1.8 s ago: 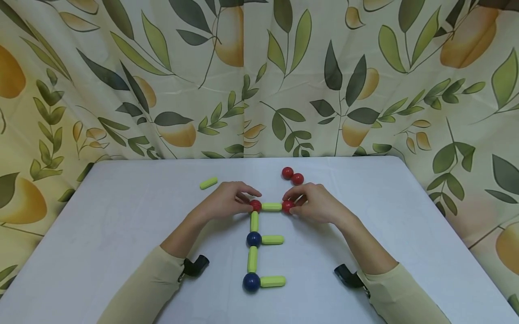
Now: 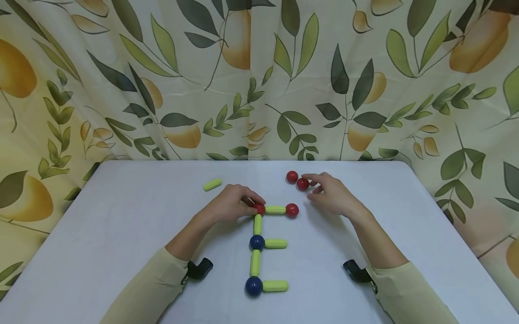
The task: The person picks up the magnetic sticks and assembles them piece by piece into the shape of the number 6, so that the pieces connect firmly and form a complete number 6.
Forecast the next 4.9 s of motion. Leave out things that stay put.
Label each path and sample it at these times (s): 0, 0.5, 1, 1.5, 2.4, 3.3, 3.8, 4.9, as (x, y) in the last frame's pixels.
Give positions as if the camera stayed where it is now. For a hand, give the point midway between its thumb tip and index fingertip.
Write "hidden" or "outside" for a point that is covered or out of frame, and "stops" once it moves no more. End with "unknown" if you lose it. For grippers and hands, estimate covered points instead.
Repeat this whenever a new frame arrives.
red magnetic ball: (302, 184) (302, 185) (306, 186) (307, 192) (301, 229) (294, 240) stops
right hand: (314, 187) (312, 187) (311, 187) (313, 193) (304, 230) (299, 243) stops

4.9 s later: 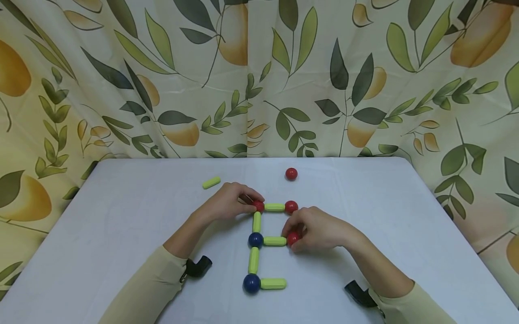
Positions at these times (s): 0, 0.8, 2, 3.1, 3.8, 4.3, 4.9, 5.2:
left hand: (269, 206) (269, 206) (267, 204) (267, 203) (268, 203) (266, 203) (229, 178) (223, 182)
right hand: (296, 243) (297, 243) (296, 240) (296, 238) (300, 202) (298, 204) stops

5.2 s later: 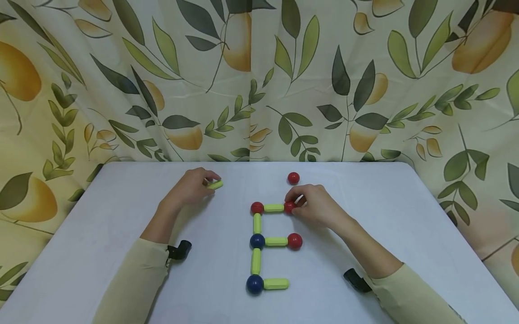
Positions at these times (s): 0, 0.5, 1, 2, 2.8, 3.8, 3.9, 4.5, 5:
lime green magnetic stick: (214, 185) (217, 189) (238, 197) (280, 250) (288, 262) (294, 265) stops
left hand: (225, 185) (227, 188) (249, 197) (292, 248) (299, 261) (303, 266) (303, 266) (306, 269) (307, 266)

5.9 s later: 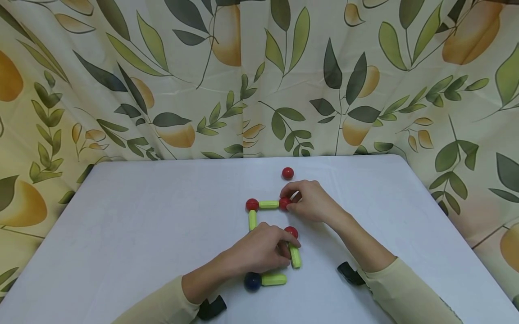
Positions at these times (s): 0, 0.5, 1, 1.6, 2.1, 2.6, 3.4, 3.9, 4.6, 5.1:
red magnetic ball: (287, 174) (287, 174) (287, 174) (287, 174) (287, 174) (287, 174) (289, 178) (292, 184) (300, 207) (302, 228)
left hand: (302, 255) (301, 257) (300, 258) (278, 220) (264, 204) stops
right hand: (293, 203) (293, 203) (293, 203) (293, 204) (293, 204) (296, 190) (297, 178) (299, 184) (306, 207) (309, 229)

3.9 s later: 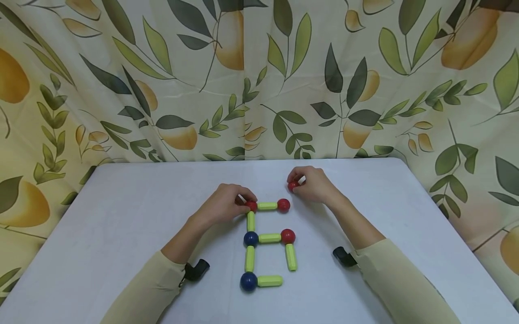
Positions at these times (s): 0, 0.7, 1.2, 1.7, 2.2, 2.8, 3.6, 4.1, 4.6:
red magnetic ball: (293, 186) (301, 210) (303, 230) (305, 260) (300, 276) (294, 277) (292, 274) stops
right hand: (300, 186) (307, 210) (310, 231) (311, 260) (306, 276) (300, 277) (297, 275) stops

